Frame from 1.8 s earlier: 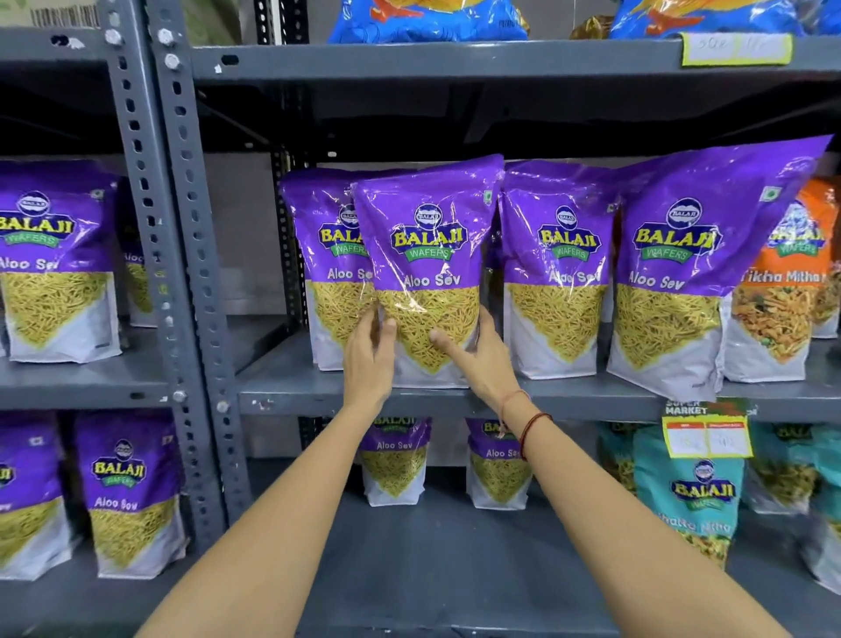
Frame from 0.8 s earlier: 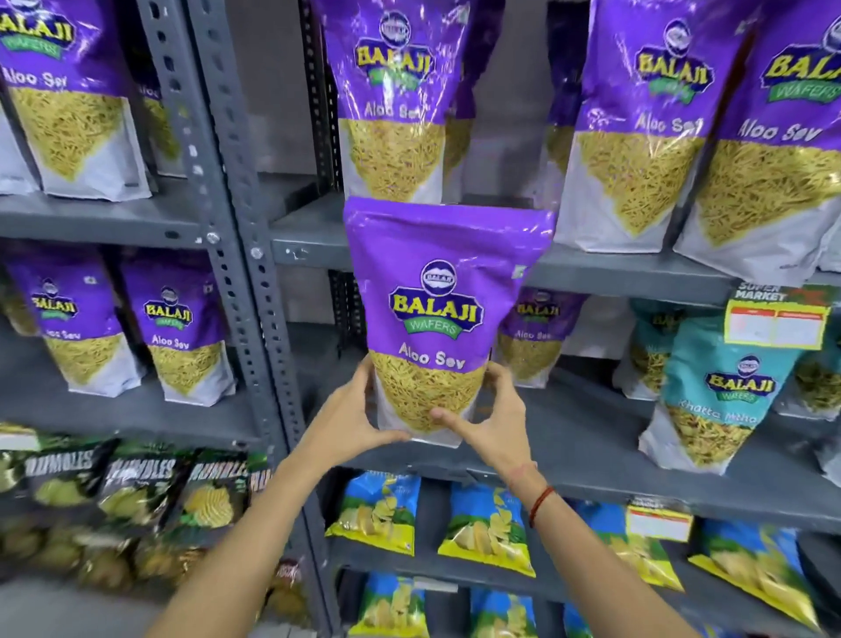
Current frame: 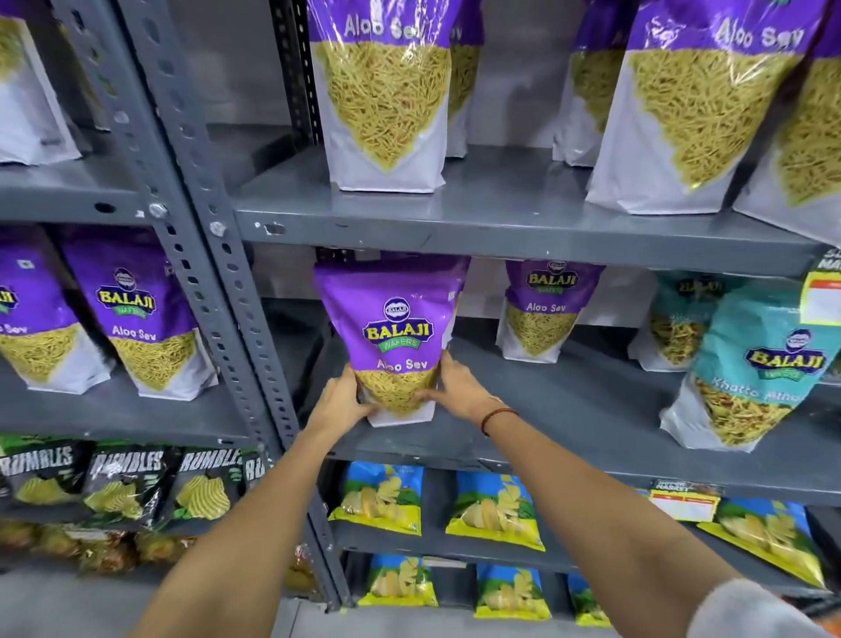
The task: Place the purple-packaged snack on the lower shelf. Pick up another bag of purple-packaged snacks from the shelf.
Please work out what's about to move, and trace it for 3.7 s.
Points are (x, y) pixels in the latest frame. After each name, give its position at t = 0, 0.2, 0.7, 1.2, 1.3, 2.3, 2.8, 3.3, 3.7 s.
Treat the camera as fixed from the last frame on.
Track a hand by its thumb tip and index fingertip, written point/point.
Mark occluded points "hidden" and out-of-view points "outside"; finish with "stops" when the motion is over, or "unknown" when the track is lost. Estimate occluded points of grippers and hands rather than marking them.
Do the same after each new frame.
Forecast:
purple Balaji Aloo Sev bag: (703, 72) (703, 72) (703, 72) (703, 72) (697, 43) (630, 227) (558, 355) (545, 373) (560, 367)
left hand: (380, 410)/(360, 374) (379, 414)/(359, 398) (488, 328)/(482, 337) (661, 191)/(611, 127) (668, 201)/(615, 142) (545, 386)/(526, 305) (513, 437)/(486, 380) (515, 440)/(503, 399) (521, 376)/(530, 366)
right hand: (414, 394)/(433, 354) (422, 389)/(439, 349) (541, 296)/(543, 283) (694, 163)/(716, 163) (698, 161)/(717, 161) (598, 379)/(649, 307) (536, 432)/(566, 392) (539, 439)/(566, 398) (613, 375)/(643, 342)

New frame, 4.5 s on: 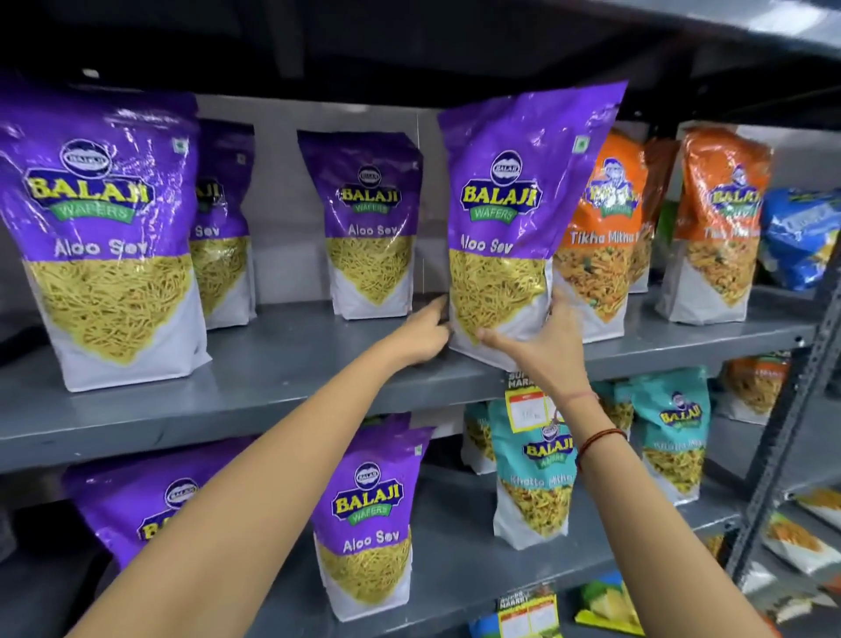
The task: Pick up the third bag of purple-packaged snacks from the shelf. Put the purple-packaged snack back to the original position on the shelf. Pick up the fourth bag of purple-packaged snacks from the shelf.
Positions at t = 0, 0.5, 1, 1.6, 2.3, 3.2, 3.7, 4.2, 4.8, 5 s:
purple Balaji Aloo Sev bag: (507, 230) (401, 235) (391, 233) stops
purple Balaji Aloo Sev bag: (103, 243) (103, 243) (103, 243) (103, 243) (103, 243) (121, 241) (138, 242) (142, 240) (166, 335) (166, 335)
left hand: (452, 325)/(452, 297) (372, 347)/(362, 327) (362, 357)/(359, 326) (369, 362)/(357, 327) (290, 329)/(274, 293) (93, 397)/(106, 343) (86, 406)/(112, 348) (100, 402)/(118, 349) (81, 384)/(62, 343) (20, 516)/(28, 495)
right hand: (474, 330)/(532, 284) (410, 341)/(420, 302) (416, 344)/(411, 308) (424, 345)/(414, 316) (428, 270)/(448, 260) (141, 379)/(193, 327) (168, 384)/(208, 336) (176, 380)/(221, 342) (182, 356)/(223, 318) (181, 454)/(197, 438)

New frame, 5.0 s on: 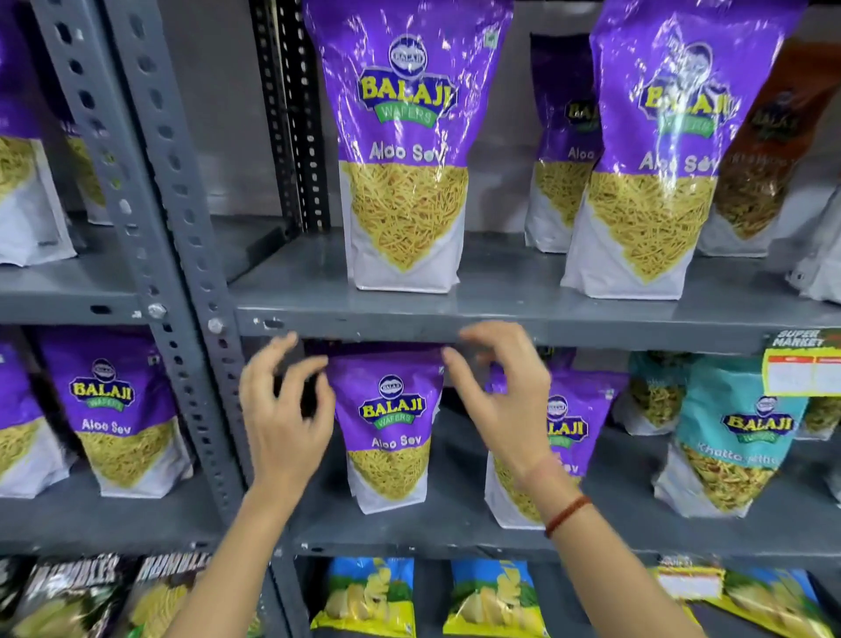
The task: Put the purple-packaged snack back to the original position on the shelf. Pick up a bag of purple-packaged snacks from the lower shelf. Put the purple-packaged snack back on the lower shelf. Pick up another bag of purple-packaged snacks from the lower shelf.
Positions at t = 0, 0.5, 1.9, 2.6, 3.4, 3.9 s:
purple Balaji Aloo Sev bag: (552, 445) (552, 445) (552, 445) (552, 445) (560, 425) (561, 427)
left hand: (317, 374)/(318, 359) (368, 514)/(348, 477) (370, 507)/(367, 476) (486, 532)/(474, 498) (531, 500)/(507, 470) (533, 505)/(510, 474)
right hand: (449, 348)/(460, 337) (405, 512)/(441, 450) (415, 506)/(433, 465) (542, 518)/(581, 490) (566, 505)/(576, 464) (568, 509)/(580, 469)

